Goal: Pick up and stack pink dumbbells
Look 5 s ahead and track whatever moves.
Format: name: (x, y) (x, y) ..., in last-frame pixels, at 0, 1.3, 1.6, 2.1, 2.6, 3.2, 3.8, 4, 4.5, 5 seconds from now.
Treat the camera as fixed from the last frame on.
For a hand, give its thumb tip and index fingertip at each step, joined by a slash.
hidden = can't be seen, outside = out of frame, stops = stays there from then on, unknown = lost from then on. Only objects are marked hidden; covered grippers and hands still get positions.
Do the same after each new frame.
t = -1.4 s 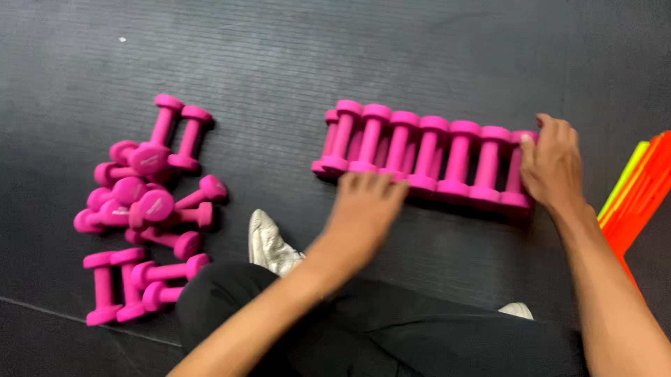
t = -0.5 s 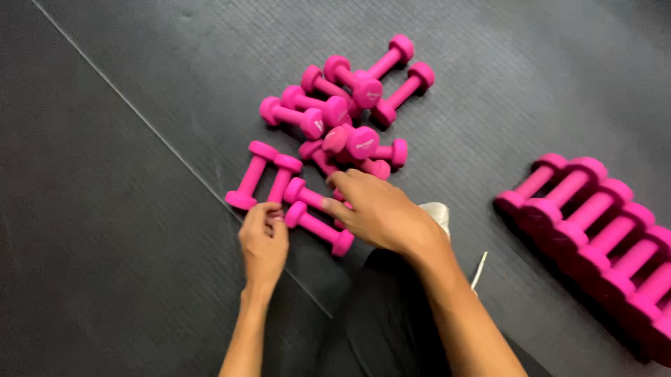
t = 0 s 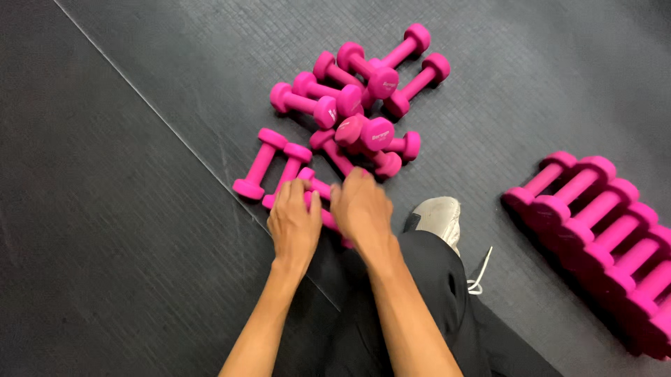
darker pink dumbbell: (368, 150) (361, 169) (376, 173) (555, 226) (662, 240) (618, 200) stops
left hand: (315, 194)/(310, 190) (361, 175)/(338, 157) (382, 174)/(357, 148) (575, 261)/(579, 214) (658, 292)/outside (621, 246)/(611, 215) (617, 245)/(610, 216) (616, 245)/(610, 217) (610, 248)/(604, 205) (582, 216)/(578, 168)
right hand: (332, 187)/(353, 182) (381, 160)/(390, 162) (392, 156)/(383, 167) (565, 221)/(565, 211) outside (647, 180)/(655, 160) (657, 184)/(656, 162) (651, 181)/(655, 161) (658, 182)/(660, 165) (653, 177)/(645, 162)

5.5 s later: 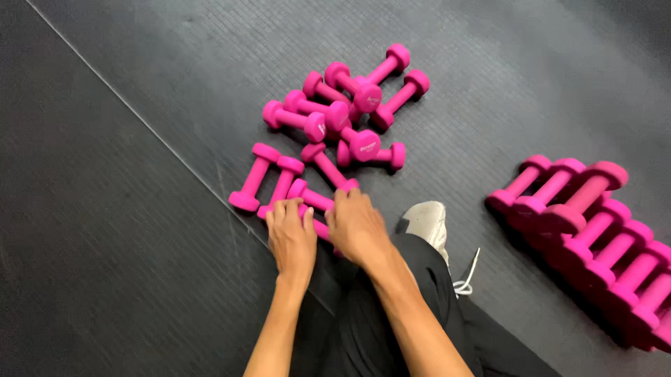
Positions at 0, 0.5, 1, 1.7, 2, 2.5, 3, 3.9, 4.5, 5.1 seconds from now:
pink dumbbell: (320, 229) (321, 232) (297, 220) (456, 221) (614, 257) (641, 233) (619, 222) stops
left hand: (309, 211)/(302, 203) (305, 214)/(295, 205) (268, 217)/(269, 224) (436, 255)/(421, 197) (601, 303)/(550, 262) (663, 271)/(613, 248) (633, 260)/(614, 233) (639, 238)/(610, 198) (606, 217)/(587, 192) (623, 191)/(615, 175)
right hand: (327, 212)/(337, 203) (344, 204)/(355, 205) (323, 193)/(317, 202) (490, 218)/(493, 200) (663, 246)/(664, 231) (657, 214)/(657, 204) (628, 201)/(627, 190) (615, 181)/(614, 170) (619, 182)/(613, 175) (642, 178)/(635, 168)

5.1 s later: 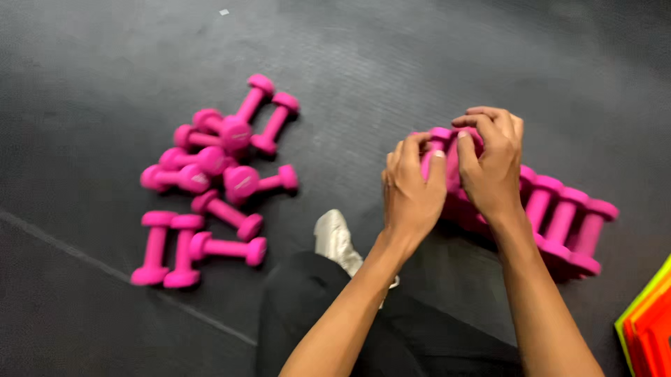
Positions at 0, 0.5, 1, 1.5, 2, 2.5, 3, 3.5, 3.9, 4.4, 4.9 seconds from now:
pink dumbbell: (228, 248) (228, 248) (227, 248) (212, 254) (326, 217) (544, 206) (522, 190) (513, 187) (510, 187) (509, 188) (518, 186)
left hand: (439, 155)/(433, 141) (178, 266)/(179, 259) (209, 261)/(193, 229) (187, 272)/(191, 242) (306, 245)/(295, 211) (547, 244)/(514, 221) (522, 235)/(507, 207) (509, 231)/(505, 201) (505, 232)/(498, 206) (506, 233)/(499, 210) (528, 219)/(517, 195)
right hand: (464, 134)/(455, 127) (213, 242)/(219, 234) (246, 255)/(255, 235) (233, 258)/(232, 244) (361, 226)/(348, 186) (566, 190)/(571, 160) (532, 161)/(539, 149) (528, 162)/(530, 148) (530, 164)/(529, 148) (528, 164)/(528, 147) (533, 166)/(538, 150)

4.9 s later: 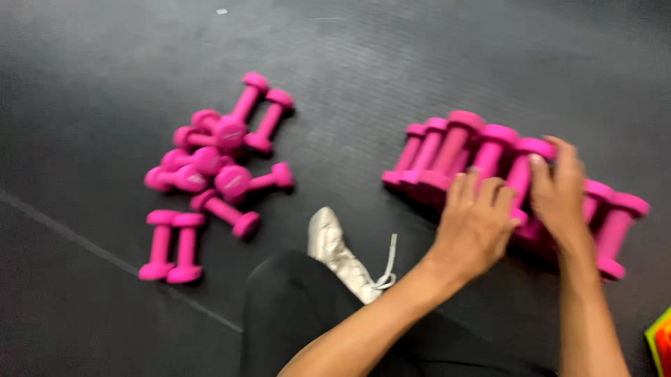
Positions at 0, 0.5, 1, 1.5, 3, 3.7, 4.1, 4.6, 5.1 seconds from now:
pink dumbbell: (187, 248) (187, 248) (185, 250) (197, 253) (589, 210) (559, 199) stops
left hand: (522, 218)/(510, 191) (189, 221)/(197, 215) (188, 284)/(163, 274) (199, 277)/(169, 275) (558, 257)/(552, 227) (518, 238)/(537, 211) (504, 235)/(525, 195) (509, 234)/(529, 194) (494, 229)/(523, 186)
right hand: (537, 157)/(544, 139) (263, 226)/(254, 211) (167, 237)/(170, 223) (184, 232)/(191, 224) (615, 185)/(618, 168) (573, 170)/(568, 153) (570, 169)/(573, 152) (584, 170)/(576, 152) (574, 167)/(572, 150)

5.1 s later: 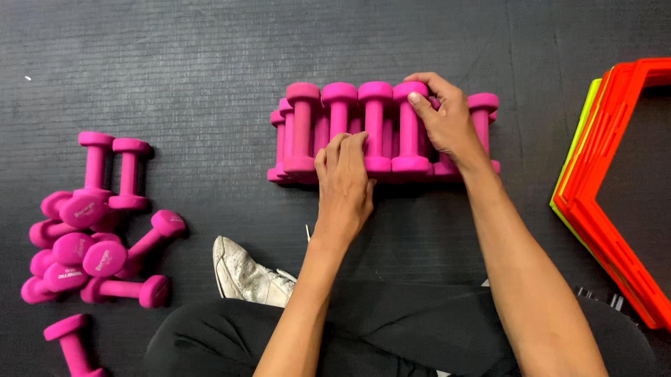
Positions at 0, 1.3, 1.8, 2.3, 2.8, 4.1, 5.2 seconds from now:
pink dumbbell: (409, 129) hidden (397, 137) stops
pink dumbbell: (75, 354) (75, 354) (75, 354) (78, 352) (64, 335) (444, 136) (435, 136)
left hand: (370, 187)/(367, 137) (234, 206)/(237, 185) (46, 333)/(40, 325) (76, 358)/(55, 361) (76, 353)/(37, 333) (462, 187)/(448, 166) (429, 174)/(434, 163)
right hand: (409, 95)/(400, 80) (354, 126)/(347, 102) (103, 274)/(98, 245) (102, 338)/(102, 314) outside (440, 108)/(445, 92) (432, 108)/(429, 95)

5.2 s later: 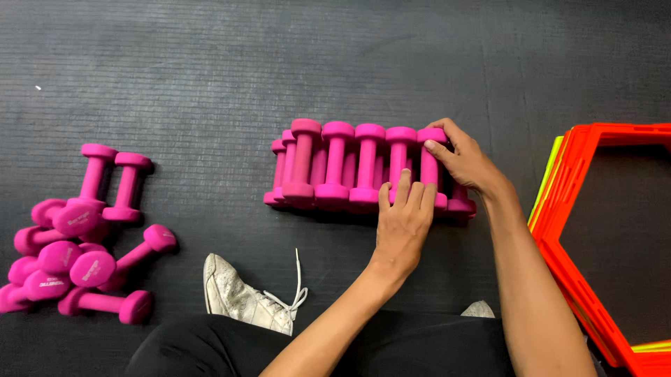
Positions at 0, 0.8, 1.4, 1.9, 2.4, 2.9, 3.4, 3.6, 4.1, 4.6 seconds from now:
pink dumbbell: (430, 168) (466, 154) stops
pink dumbbell: (30, 291) (30, 291) (30, 291) (58, 293) (56, 285) (199, 245) (469, 171) (516, 158) (499, 163) (490, 163)
left hand: (424, 201)/(430, 191) (93, 235)/(83, 217) (59, 290)/(53, 280) (98, 284)/(63, 277) (11, 299)/outside (123, 283)/(118, 236) (454, 230)/(425, 181) (480, 217)/(468, 165) (485, 209)/(491, 178) (490, 189)/(486, 186)
right hand: (428, 143)/(425, 131) (267, 238)/(259, 223) (91, 288)/(99, 251) (108, 288)/(113, 267) (35, 284)/(39, 272) (223, 209)/(223, 207) (478, 132)/(490, 121) (521, 119)/(534, 102) (486, 135)/(488, 119) (473, 139)/(473, 124)

